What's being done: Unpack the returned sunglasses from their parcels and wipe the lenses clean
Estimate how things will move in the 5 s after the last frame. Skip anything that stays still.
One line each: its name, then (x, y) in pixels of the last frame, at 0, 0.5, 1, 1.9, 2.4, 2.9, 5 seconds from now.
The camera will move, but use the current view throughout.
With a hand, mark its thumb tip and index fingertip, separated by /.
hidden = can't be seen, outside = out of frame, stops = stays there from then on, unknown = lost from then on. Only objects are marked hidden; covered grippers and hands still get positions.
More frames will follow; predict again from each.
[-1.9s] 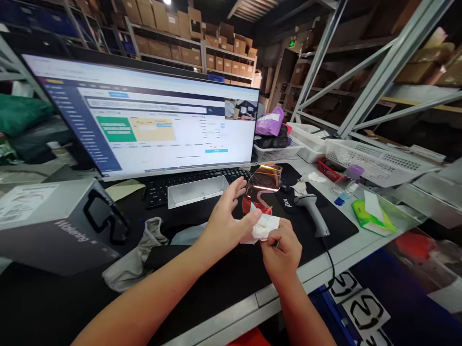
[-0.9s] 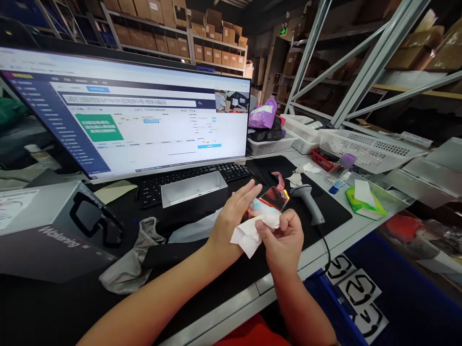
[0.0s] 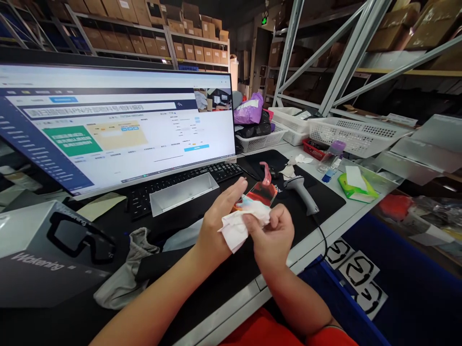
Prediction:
red mirrored sunglasses: (258, 196) (250, 212) (241, 211) (239, 230) (239, 224) (241, 233) (240, 230)
white cleaning tissue: (242, 223) (267, 215) (279, 225) (265, 220) (265, 239) (263, 248) (250, 251)
left hand: (250, 218)/(248, 183) (242, 220)/(259, 192) (220, 218)/(247, 196) (220, 231)/(251, 213) (228, 218)/(236, 211) (229, 222)/(235, 221) (234, 224)/(238, 229)
right hand: (251, 210)/(277, 226) (273, 196)/(297, 205) (277, 217)/(310, 213) (273, 212)/(269, 199) (259, 238)/(265, 212) (258, 240)/(279, 228) (245, 239)/(268, 233)

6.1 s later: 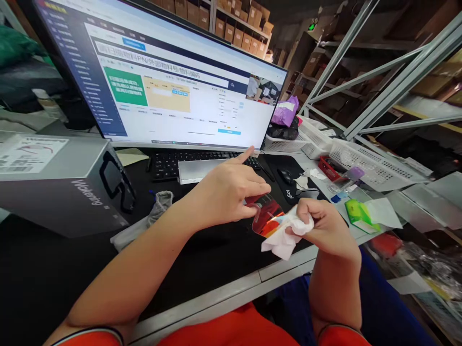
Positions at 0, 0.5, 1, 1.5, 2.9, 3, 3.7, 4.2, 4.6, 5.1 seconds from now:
red mirrored sunglasses: (263, 205) (258, 194) (264, 193) (248, 190) (254, 186) (255, 173) (243, 137) (251, 141) (252, 144) (271, 174)
white cleaning tissue: (287, 234) (280, 205) (284, 163) (263, 185) (273, 193) (275, 184) (252, 170) (256, 178) (257, 180) (294, 170)
right hand: (283, 230)/(306, 227) (282, 199)/(298, 197) (293, 158)/(294, 154) (258, 190)/(263, 186) (271, 198)/(282, 193) (274, 182)/(287, 181) (248, 178)/(267, 184) (254, 182)/(273, 187) (256, 181)/(278, 186) (290, 164)/(308, 170)

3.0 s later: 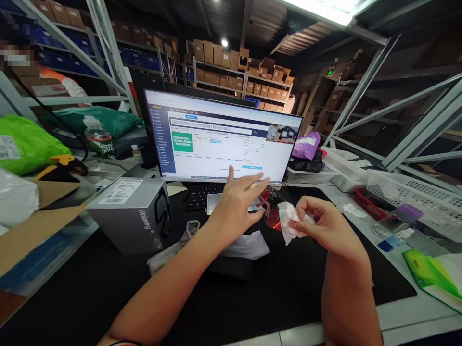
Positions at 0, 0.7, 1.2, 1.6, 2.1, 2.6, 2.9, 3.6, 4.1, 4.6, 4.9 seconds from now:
red mirrored sunglasses: (271, 209) (260, 176) (267, 179) (269, 182) (288, 210) (285, 205) (272, 177) (289, 209) (272, 185) (295, 210) (293, 207)
white cleaning tissue: (291, 221) (268, 206) (272, 214) (273, 216) (310, 208) (303, 202) (273, 202) (310, 204) (269, 208) (321, 214) (323, 204)
left hand: (258, 203)/(270, 184) (263, 212)/(262, 184) (275, 219)/(268, 186) (270, 217)/(268, 185) (261, 224)/(290, 209) (273, 224)/(281, 202) (262, 211)/(269, 190) (265, 221)/(288, 209) (257, 203)/(264, 195) (279, 219)/(286, 212) (276, 214)/(283, 211)
right hand: (289, 220)/(304, 219) (265, 213)/(283, 220) (270, 218)/(289, 225) (272, 217)/(294, 224) (303, 203)/(326, 208) (302, 191)/(320, 206) (267, 205)/(289, 223) (309, 193)/(325, 202) (264, 203)/(281, 215) (318, 205)/(339, 215) (331, 195)/(339, 205)

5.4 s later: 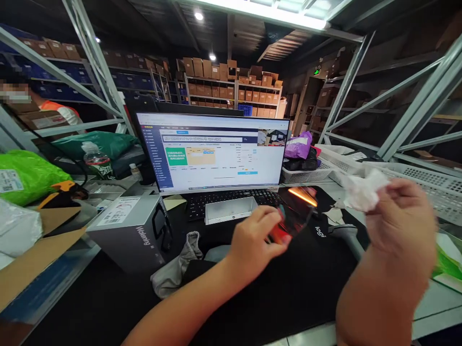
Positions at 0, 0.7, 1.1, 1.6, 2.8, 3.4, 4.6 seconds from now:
red mirrored sunglasses: (293, 212) (276, 207) (269, 201) (271, 202) (297, 215) (277, 208) (278, 207)
white cleaning tissue: (363, 189) (301, 193) (279, 211) (272, 213) (282, 211) (280, 201) (278, 204)
left hand: (284, 234)/(284, 225) (284, 226)/(271, 210) (274, 219)/(264, 204) (271, 220)/(265, 207) (274, 232)/(274, 239) (271, 227)/(269, 223) (266, 219)/(263, 224)
right hand: (373, 189)/(390, 189) (304, 187)/(315, 185) (286, 220)/(274, 198) (278, 215)/(271, 213) (281, 208)/(285, 215) (283, 202)/(278, 196) (284, 205)/(279, 196)

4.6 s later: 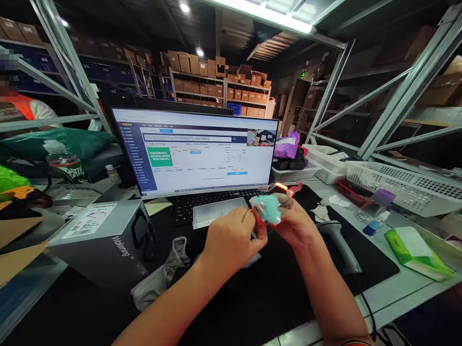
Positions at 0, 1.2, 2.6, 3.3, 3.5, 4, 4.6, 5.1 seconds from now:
red mirrored sunglasses: (268, 210) (270, 205) (276, 205) (273, 210) (276, 212) (273, 212) (278, 213) (281, 221)
white cleaning tissue: (268, 208) (309, 208) (276, 215) (304, 202) (311, 218) (279, 227) (282, 243) (303, 217)
left hand: (256, 222)/(253, 227) (250, 213)/(253, 212) (268, 225)/(266, 218) (263, 223)/(262, 224) (262, 226)/(261, 230) (264, 234)/(263, 233) (264, 236)/(266, 232) (265, 238)/(274, 233)
right hand: (273, 209)/(268, 199) (312, 211)/(305, 207) (278, 218)/(268, 207) (301, 209)/(293, 200) (313, 218)/(308, 211) (288, 230)/(290, 228) (268, 243)/(286, 257) (296, 211)/(310, 222)

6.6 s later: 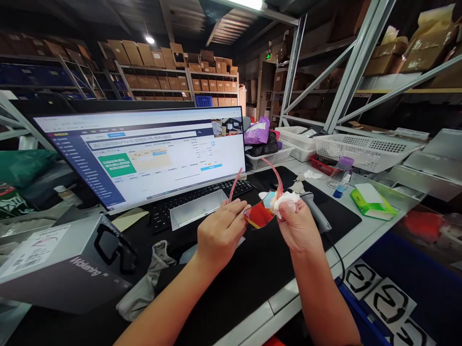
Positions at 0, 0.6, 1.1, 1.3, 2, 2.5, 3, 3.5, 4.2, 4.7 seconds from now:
red mirrored sunglasses: (262, 209) (263, 221) (257, 232) (254, 223) (252, 217) (256, 221) (256, 220) (255, 221) (252, 196) (245, 234)
white cleaning tissue: (284, 202) (293, 197) (281, 227) (277, 213) (290, 185) (306, 198) (304, 232) (275, 234) (253, 214) (255, 221)
left hand: (242, 216)/(250, 211) (238, 227)/(248, 229) (241, 228)/(248, 232) (239, 223)/(242, 230) (230, 221)/(235, 227) (232, 224)/(241, 224) (233, 223)/(239, 224) (235, 224)/(242, 224) (252, 224)/(245, 213) (236, 224)/(252, 195)
right hand: (280, 202)/(279, 200) (292, 207)/(303, 207) (276, 242)/(298, 223) (272, 219)/(295, 210) (297, 180)/(299, 185) (316, 198)/(309, 194) (306, 236)/(302, 228) (280, 242)/(274, 225) (247, 215)/(265, 230) (241, 225)/(257, 222)

